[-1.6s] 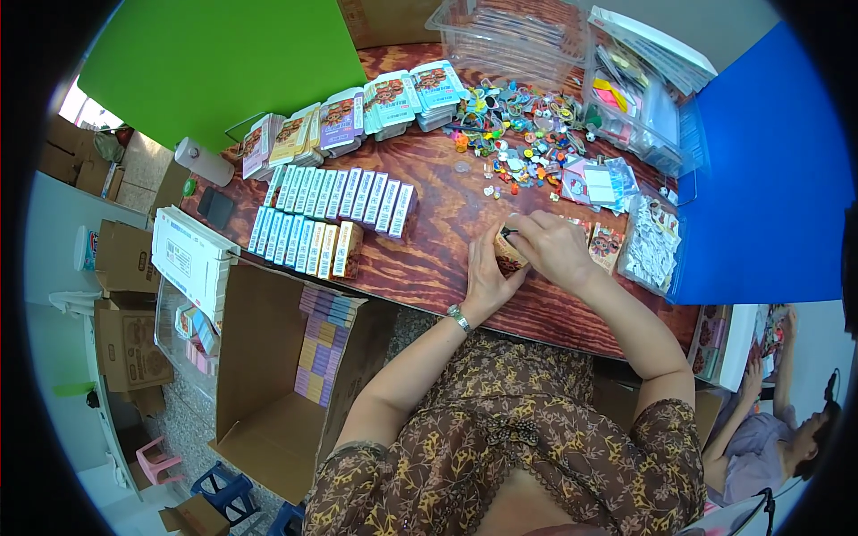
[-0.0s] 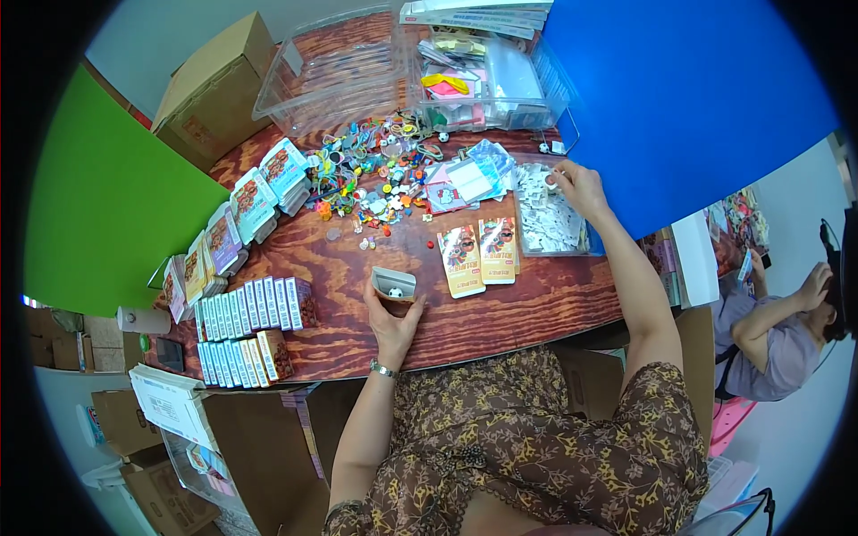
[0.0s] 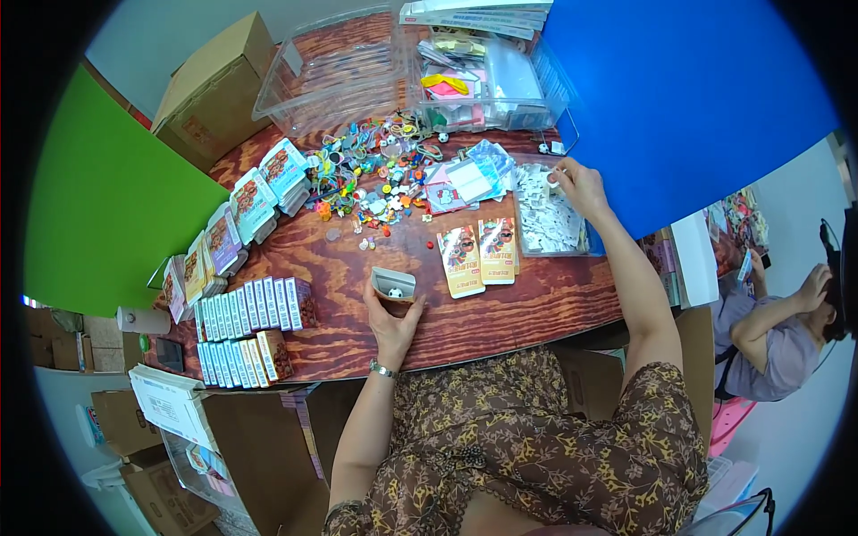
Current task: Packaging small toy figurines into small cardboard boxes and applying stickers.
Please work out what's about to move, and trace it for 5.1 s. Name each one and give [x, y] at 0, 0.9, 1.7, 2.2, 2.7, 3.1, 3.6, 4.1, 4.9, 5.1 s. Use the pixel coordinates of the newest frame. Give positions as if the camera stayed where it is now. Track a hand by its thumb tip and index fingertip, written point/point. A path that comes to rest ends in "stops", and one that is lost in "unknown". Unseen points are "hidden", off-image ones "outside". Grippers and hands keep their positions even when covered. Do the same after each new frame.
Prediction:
orange printed small cardboard box: [394, 291] [395, 290] [394, 289] [393, 288] [393, 289] [393, 289] [394, 290] [396, 287] [413, 289] [411, 291]
bunch of small white stickers: hidden hidden hidden hidden hidden [543, 202] [533, 199] [542, 200] [405, 268] hidden
right hand: [556, 175]/[559, 174] [536, 208]/[538, 205] [533, 210]/[536, 205] [570, 167]/[569, 167] [557, 193]/[559, 193] [541, 208]/[542, 197] [534, 207]/[536, 197] [541, 192]/[543, 191] [422, 283]/[407, 278] [418, 293]/[399, 287]

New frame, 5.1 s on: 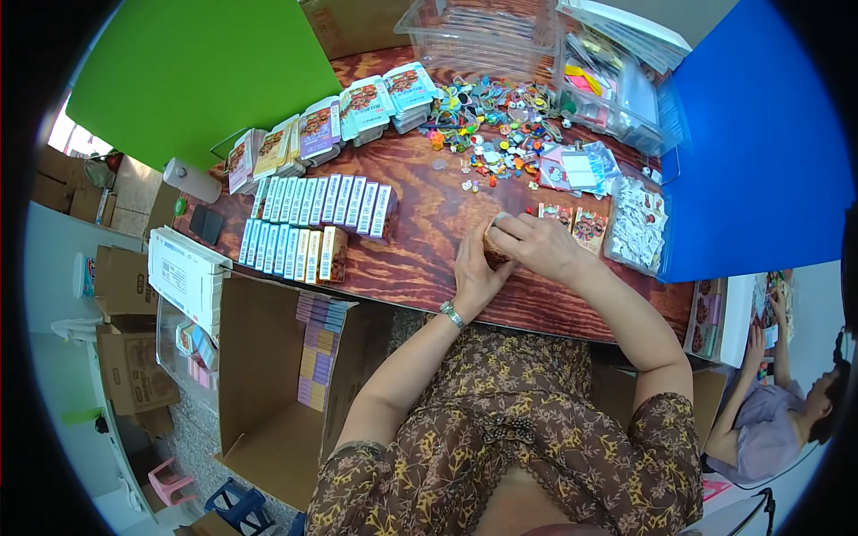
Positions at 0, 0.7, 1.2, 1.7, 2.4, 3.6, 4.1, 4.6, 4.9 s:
orange printed small cardboard box: [496, 245] [497, 242] [494, 249] [488, 250] [488, 248] [408, 252] [338, 252] [351, 254] [343, 262]
orange printed small cardboard box: [554, 217] [554, 217] [554, 217] [554, 217] [554, 217] [554, 217] [554, 217] [556, 222] [537, 244]
left hand: [510, 260]/[487, 219] [505, 265]/[474, 225] [481, 259]/[480, 244] [482, 259]/[476, 241] [483, 260]/[474, 233] [413, 260]/[411, 242] [346, 253]/[331, 230] [366, 252]/[340, 224] [517, 285]/[509, 224]
right hand: [510, 247]/[497, 234] [518, 252]/[512, 238] [509, 248]/[503, 234] [500, 250]/[495, 240] [499, 257]/[494, 249] [514, 258]/[503, 230] [566, 221]/[565, 188] [553, 242]/[549, 210] [539, 230]/[530, 225]

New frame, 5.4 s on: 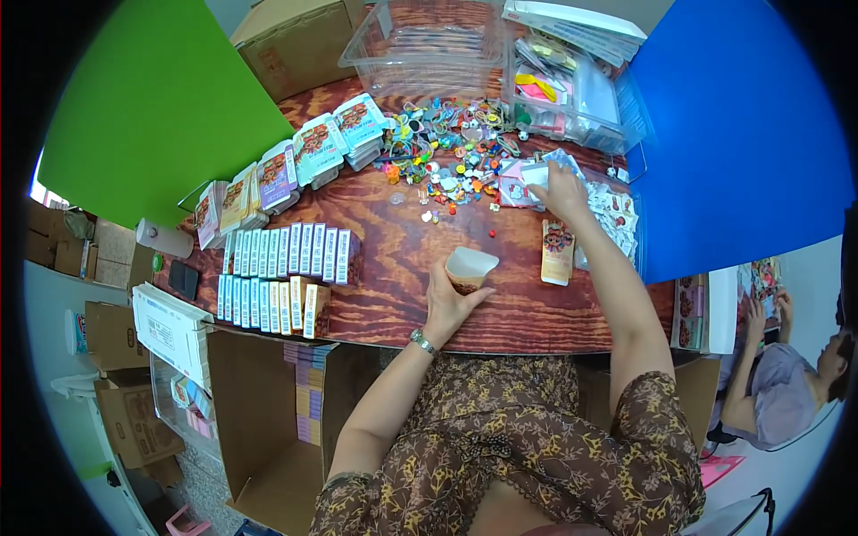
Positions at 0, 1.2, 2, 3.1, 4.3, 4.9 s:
orange printed small cardboard box: [468, 272] [453, 278] [445, 263] [443, 263] [451, 285] [456, 273]
white and pale blue card packet: [538, 176] [458, 268] hidden hidden hidden hidden
small toy ring: hidden hidden hidden [490, 165] [455, 265] hidden
left hand: [489, 290]/[453, 257] [481, 288]/[433, 245] stops
right hand: [528, 189]/[550, 165] [492, 266]/[471, 257] [512, 148]/[514, 135] [493, 170]/[493, 163] [460, 259]/[450, 249] [613, 195]/[615, 187]

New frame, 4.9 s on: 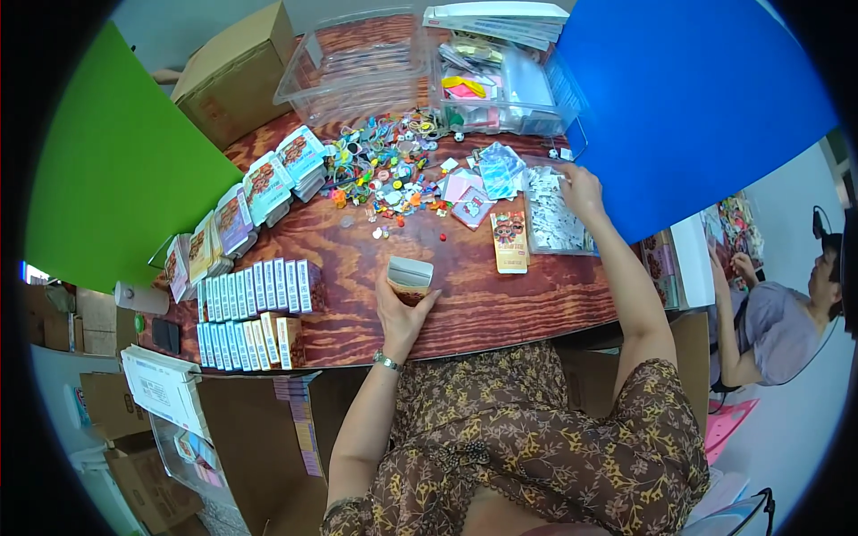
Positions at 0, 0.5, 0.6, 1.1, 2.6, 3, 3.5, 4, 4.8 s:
orange printed small cardboard box: [409, 281] [401, 285] [399, 286] [401, 285] [435, 267] [438, 270] [417, 269] [421, 278] [417, 285]
bunch of small white stickers: hidden hidden hidden [549, 217] [447, 254] [436, 265] hidden hidden hidden
left hand: [436, 294]/[391, 265] [428, 294]/[391, 271] [426, 293]/[393, 274] [432, 297]/[389, 269] [452, 285]/[404, 246] [457, 287]/[407, 247] [448, 281]/[383, 251] [425, 295]/[408, 276] [417, 296]/[408, 288]
right hand: [556, 176]/[557, 167] [565, 195]/[570, 190] [560, 198]/[565, 196] [543, 222]/[553, 217] [444, 241]/[454, 236] [429, 255]/[431, 244] [443, 271]/[439, 256] [447, 280]/[436, 271] [435, 279]/[429, 271]

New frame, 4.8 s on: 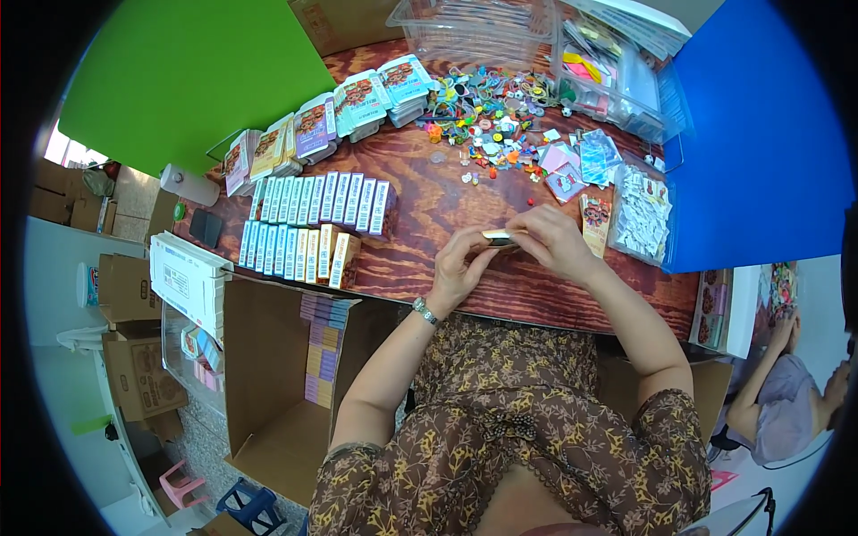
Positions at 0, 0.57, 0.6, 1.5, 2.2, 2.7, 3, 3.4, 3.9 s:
orange printed small cardboard box: [499, 240] [498, 241] [500, 241] [490, 240] [343, 256] [354, 253] [352, 263] stops
orange printed small cardboard box: [595, 225] [595, 225] [595, 225] [595, 225] [595, 225] [604, 202] [550, 235] [517, 238] [509, 248]
left hand: [491, 251]/[486, 240] [489, 251]/[484, 233] [489, 251]/[486, 234] [493, 249]/[497, 238] [349, 255]/[344, 238] [371, 261]/[344, 224] [511, 285]/[489, 216] [534, 265]/[502, 217] [524, 272]/[493, 225]
right hand: [518, 239]/[515, 230] [517, 253]/[506, 242] [517, 254]/[506, 243] [517, 252]/[505, 238] [543, 228]/[533, 211] [591, 239]/[590, 207] [567, 232]/[559, 211] [557, 203]/[551, 179] [571, 192]/[565, 169]

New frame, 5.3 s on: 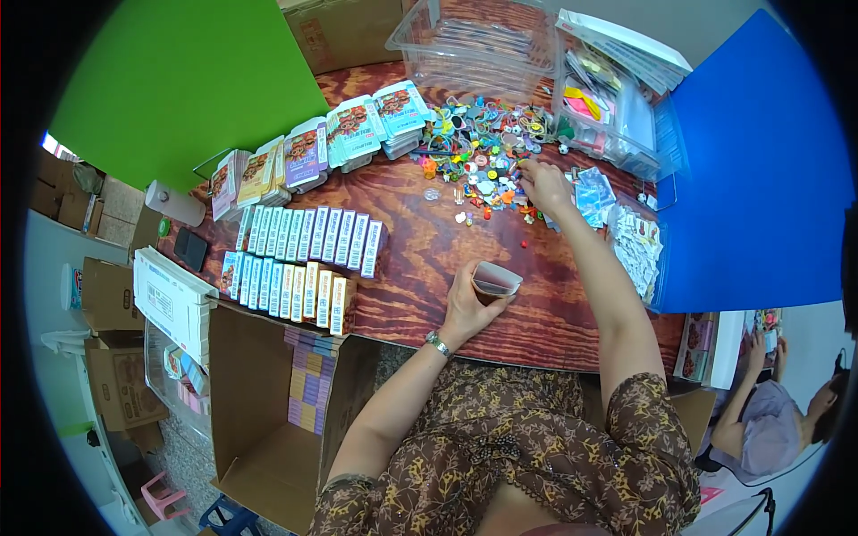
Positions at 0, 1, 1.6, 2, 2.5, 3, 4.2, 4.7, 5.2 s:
orange printed small cardboard box: [495, 283] [492, 279] [494, 286] [494, 281] [509, 273] [499, 280] [495, 280] [497, 278] [512, 274]
small toy ring: [519, 170] [494, 191] hidden hidden hidden hidden hidden hidden hidden
bunch of small white stickers: hidden hidden hidden hidden hidden hidden [614, 253] [623, 249] [520, 272]
left hand: [507, 298]/[478, 261] [508, 293]/[481, 257] [509, 296]/[484, 254] [507, 295]/[484, 251] [513, 295]/[489, 251] [510, 294]/[483, 255] [506, 295]/[478, 255] [507, 294]/[481, 253] [516, 291]/[498, 250]
right hand: [520, 180]/[524, 171] [500, 194]/[497, 187] [503, 278]/[503, 267] [500, 283]/[493, 268] [506, 297]/[502, 268] [622, 220]/[623, 207] [609, 270]/[610, 247] [620, 249]/[623, 254] [529, 269]/[527, 260]

